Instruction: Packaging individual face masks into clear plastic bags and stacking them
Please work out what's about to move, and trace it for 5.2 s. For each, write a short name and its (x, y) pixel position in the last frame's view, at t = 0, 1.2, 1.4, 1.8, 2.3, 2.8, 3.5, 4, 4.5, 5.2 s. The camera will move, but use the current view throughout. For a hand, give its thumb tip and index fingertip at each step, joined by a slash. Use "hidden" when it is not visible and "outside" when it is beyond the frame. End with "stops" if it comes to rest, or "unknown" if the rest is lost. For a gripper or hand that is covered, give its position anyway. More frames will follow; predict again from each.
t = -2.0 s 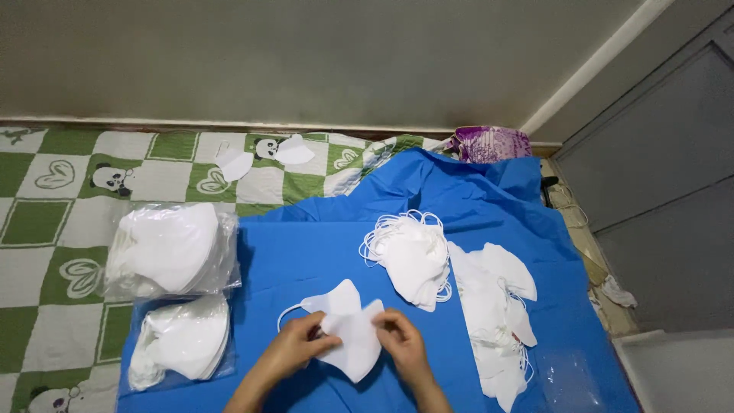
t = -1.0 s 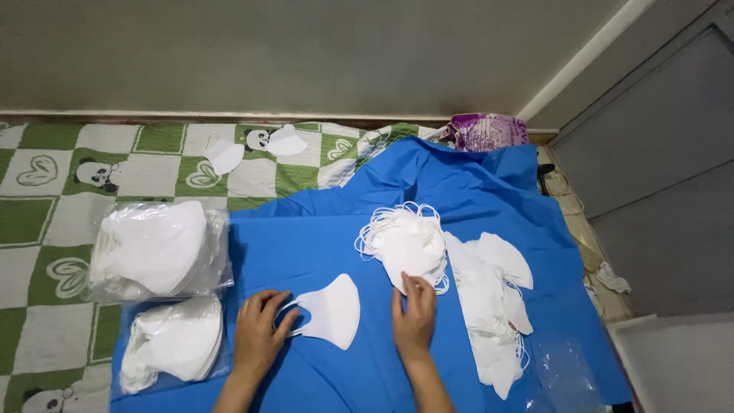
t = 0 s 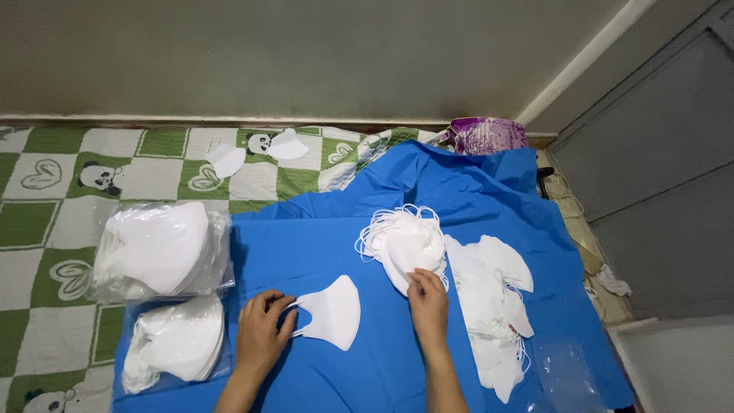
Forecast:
white folded face mask: (408, 256) (335, 309) (331, 313) (334, 312) (334, 312) (334, 312) (334, 312) hidden hidden hidden
white folded face mask: hidden (410, 258) (410, 258) (410, 258) (410, 258) (408, 257) (434, 289) (351, 317) (332, 312) (336, 312)
left hand: (294, 313)/(293, 297) (299, 309)/(297, 297) (298, 311)/(297, 298) (299, 313)/(297, 298) (299, 312)/(296, 298) (299, 313)/(297, 299) (308, 299)/(300, 274) (334, 305)/(327, 303) (296, 312)/(294, 294) (296, 310)/(290, 294)
right hand: (413, 285)/(408, 273) (356, 306)/(355, 285) (353, 308)/(353, 290) (377, 295)/(383, 276) (402, 288)/(410, 268) (399, 291)/(407, 268) (457, 298)/(455, 290) (376, 312)/(382, 284) (358, 306)/(352, 289) (396, 293)/(409, 271)

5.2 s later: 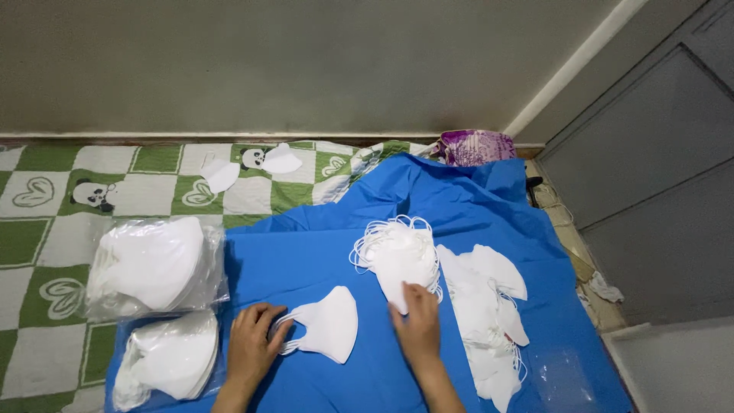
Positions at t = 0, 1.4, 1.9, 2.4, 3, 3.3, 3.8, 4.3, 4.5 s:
white folded face mask: (403, 267) (342, 330) (326, 324) (329, 324) (329, 324) (329, 324) hidden hidden hidden
white folded face mask: hidden (403, 269) (403, 269) (403, 269) (402, 269) (408, 272) (377, 354) (332, 326) (328, 325)
left hand: (290, 324)/(284, 307) (301, 322)/(304, 312) (284, 324)/(285, 309) (287, 322)/(282, 308) (286, 324)/(283, 310) (289, 324)/(283, 309) (372, 346)/(367, 307) (292, 325)/(293, 309) (291, 323)/(292, 310)
right hand: (390, 305)/(403, 282) (370, 317)/(367, 302) (349, 313)/(345, 300) (393, 304)/(404, 284) (406, 299)/(406, 284) (432, 292)/(425, 280) (401, 329)/(400, 340) (357, 324)/(355, 304) (352, 325)/(351, 303)

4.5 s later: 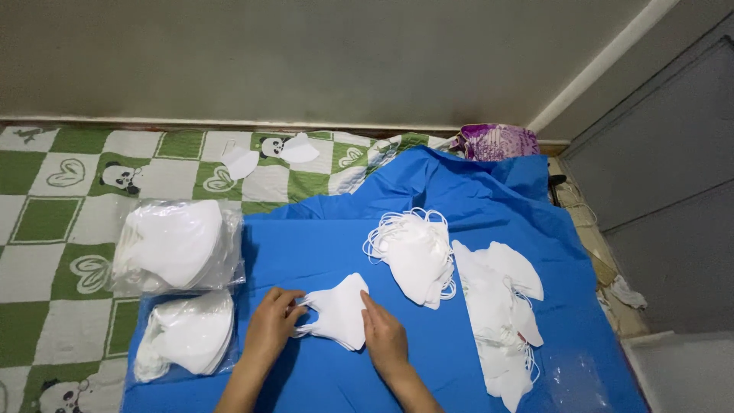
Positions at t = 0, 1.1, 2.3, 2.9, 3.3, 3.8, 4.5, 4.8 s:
white folded face mask: (417, 263) (415, 260) (332, 328) (331, 312) (339, 301) stops
white folded face mask: hidden hidden (416, 263) (416, 263) (416, 263) (415, 259) (411, 300) (364, 330)
left hand: (303, 308)/(305, 296) (304, 311)/(296, 293) (323, 328)/(314, 314) (298, 310)/(299, 290) (302, 312)/(298, 290) (302, 311)/(296, 292) (323, 314)/(311, 279) (347, 318)/(344, 315)
right hand: (363, 314)/(363, 293) (409, 298)/(416, 278) (359, 335)/(359, 311) (366, 317)/(360, 294) (387, 307)/(388, 288) (410, 292)/(415, 277) (451, 309)/(432, 303) (385, 318)/(382, 295)

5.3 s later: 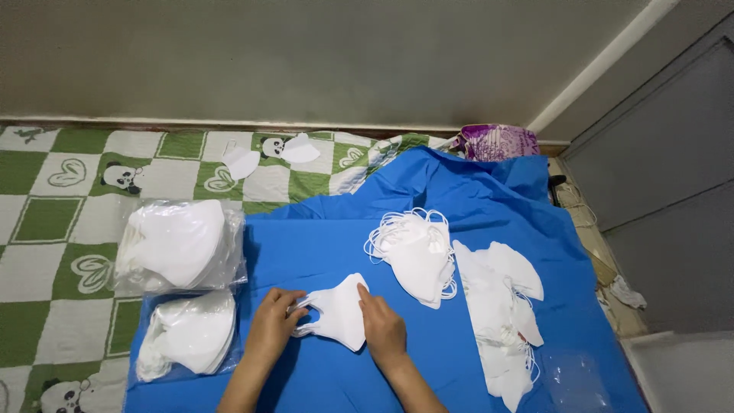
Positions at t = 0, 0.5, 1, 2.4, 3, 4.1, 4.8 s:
white folded face mask: (419, 264) (419, 264) (419, 264) (421, 253) (370, 333) (342, 312) (342, 312)
left hand: (306, 310)/(305, 293) (308, 314)/(302, 294) (304, 312)/(301, 296) (305, 312)/(303, 296) (335, 313)/(361, 302) (302, 313)/(296, 293) (300, 310)/(296, 293)
right hand: (362, 302)/(359, 285) (396, 299)/(402, 279) (409, 289)/(420, 273) (429, 274)/(424, 269) (408, 332)/(400, 320) (399, 293)/(407, 272) (417, 291)/(421, 272)

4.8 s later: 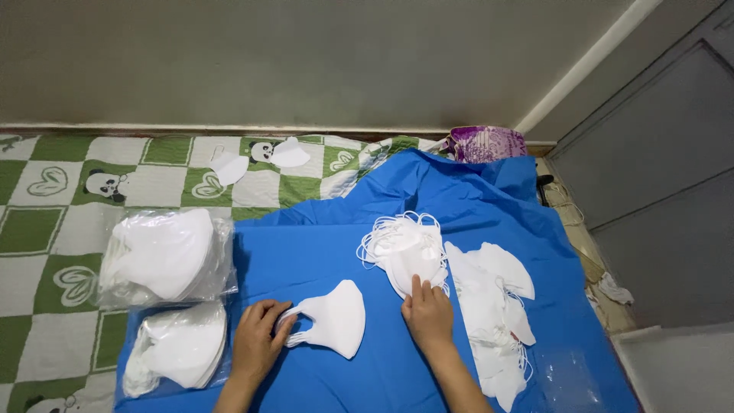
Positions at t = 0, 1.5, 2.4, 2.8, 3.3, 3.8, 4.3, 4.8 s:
white folded face mask: (411, 264) (335, 334) (337, 318) (337, 318) (337, 318) (337, 318) hidden hidden
white folded face mask: hidden (410, 265) (410, 265) (410, 265) (423, 283) (407, 337) (336, 327) (329, 322)
left hand: (294, 318)/(289, 302) (310, 330)/(310, 329) (293, 319)/(289, 303) (293, 320)/(288, 301) (294, 320)/(289, 303) (327, 325)/(319, 278) (297, 317)/(299, 316) (290, 320)/(287, 309)
right hand: (412, 295)/(415, 276) (359, 335)/(358, 313) (371, 313)/(374, 292) (408, 296)/(414, 279) (440, 293)/(445, 284) (429, 322)/(432, 312) (364, 314)/(364, 295) (355, 308)/(349, 295)

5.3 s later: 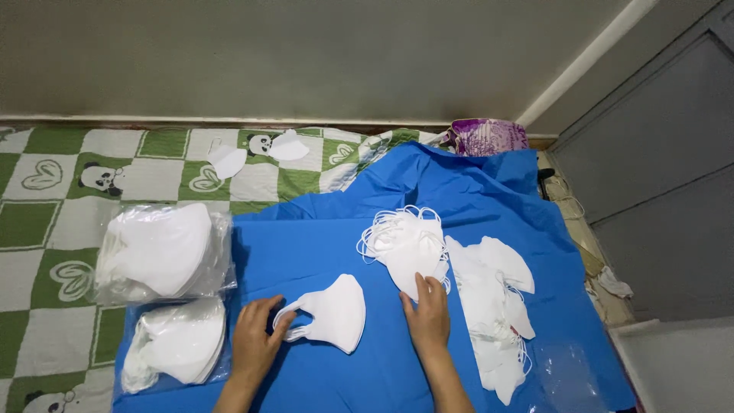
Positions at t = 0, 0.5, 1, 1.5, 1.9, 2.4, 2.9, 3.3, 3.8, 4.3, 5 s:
white folded face mask: (413, 260) (413, 260) (413, 260) (415, 261) (413, 264) (437, 270) (394, 325) (338, 323) (331, 314) stops
white folded face mask: hidden hidden hidden hidden hidden (409, 262) (409, 262) (409, 262) (409, 262) (409, 262) (437, 282)
left hand: (292, 315)/(282, 297) (289, 316)/(285, 300) (291, 316)/(285, 300) (292, 316)/(285, 301) (292, 318)/(284, 301) (290, 317)/(283, 300) (363, 321)/(353, 266) (296, 317)/(295, 305) (288, 315)/(288, 299) (286, 316)/(280, 293) (298, 314)/(287, 287)
right hand: (403, 293)/(417, 274) (408, 298)/(414, 277) (410, 295)/(415, 279) (422, 293)/(421, 289) (412, 298)/(413, 294) (453, 288)/(451, 278) (426, 329)/(427, 321) (370, 312)/(369, 289) (363, 305)/(348, 284) (395, 296)/(413, 273) (458, 294)/(452, 282)

